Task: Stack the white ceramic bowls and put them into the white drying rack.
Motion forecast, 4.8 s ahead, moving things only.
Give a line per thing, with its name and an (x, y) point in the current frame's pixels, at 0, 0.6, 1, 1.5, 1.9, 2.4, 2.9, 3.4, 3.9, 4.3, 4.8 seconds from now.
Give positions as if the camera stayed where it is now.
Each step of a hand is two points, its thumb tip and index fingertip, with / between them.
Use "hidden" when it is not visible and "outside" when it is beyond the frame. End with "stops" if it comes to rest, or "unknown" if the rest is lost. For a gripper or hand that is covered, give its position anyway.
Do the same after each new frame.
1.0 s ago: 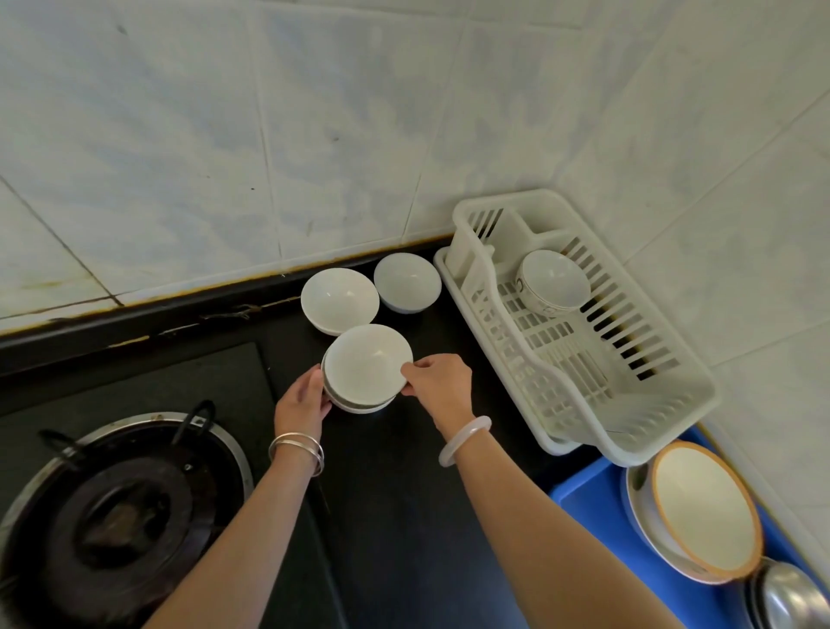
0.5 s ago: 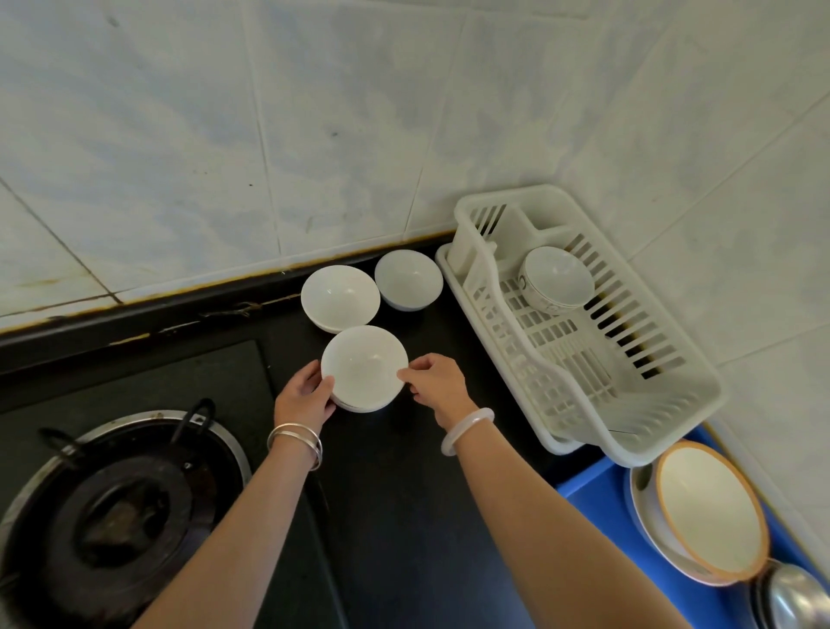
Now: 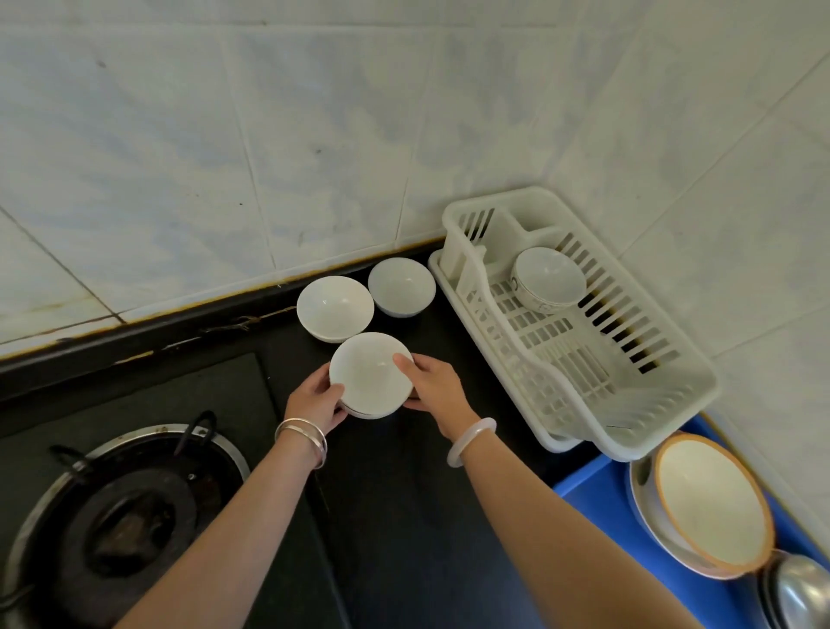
white ceramic bowl: (371, 372) (587, 314) (606, 345) (604, 350) (605, 350) (616, 351) stops
white ceramic bowl: (368, 402) (584, 347) (603, 372) (600, 375) (602, 375) (594, 369) (585, 364) stops
small greyish-white ceramic bowl: (402, 287) (402, 287) (402, 287) (402, 287) (402, 287) (402, 287) (402, 287) (405, 284) (343, 295) (337, 304) (340, 306)
wide white ceramic bowl: (335, 307) (335, 307) (335, 307) (335, 307) (335, 307) (335, 307) (335, 307) (335, 309) (332, 328) (337, 332) (341, 336)
left hand: (342, 383)/(337, 357) (557, 310)/(555, 293) (578, 346)/(582, 331) (581, 350)/(579, 335) (582, 346)/(578, 336) (476, 314)/(472, 297) (315, 327)/(290, 309) (312, 331)/(303, 315) (297, 317)/(301, 312) (298, 312)/(301, 309) (302, 307)/(303, 303)
right hand: (394, 354)/(396, 352) (650, 297)/(628, 318) (647, 323)/(634, 340) (634, 337)/(634, 347) (646, 343)/(639, 352) (564, 309)/(548, 317) (423, 298)/(421, 323) (426, 307)/(422, 306) (373, 301)/(378, 304) (366, 309)/(373, 309) (358, 294)/(367, 295)

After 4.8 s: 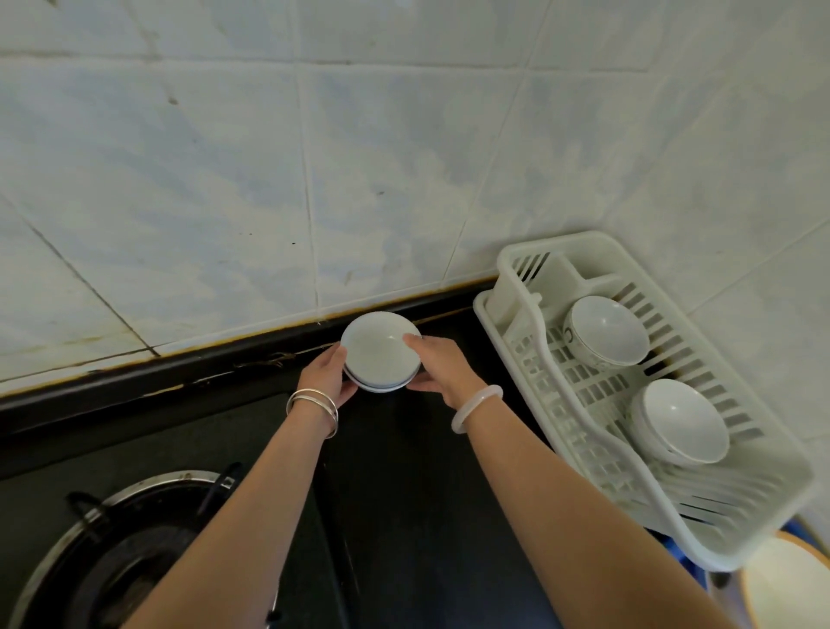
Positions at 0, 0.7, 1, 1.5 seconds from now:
small greyish-white ceramic bowl: (381, 349) (607, 338) (617, 370) (603, 390)
wide white ceramic bowl: (380, 381) (593, 375) (600, 401) (587, 419)
left hand: (342, 349)/(342, 343) (565, 320)/(557, 314) (593, 342)/(588, 342) (588, 361)/(599, 365)
right hand: (403, 339)/(410, 339) (666, 333)/(643, 345) (666, 377)/(648, 389) (641, 408)/(619, 417)

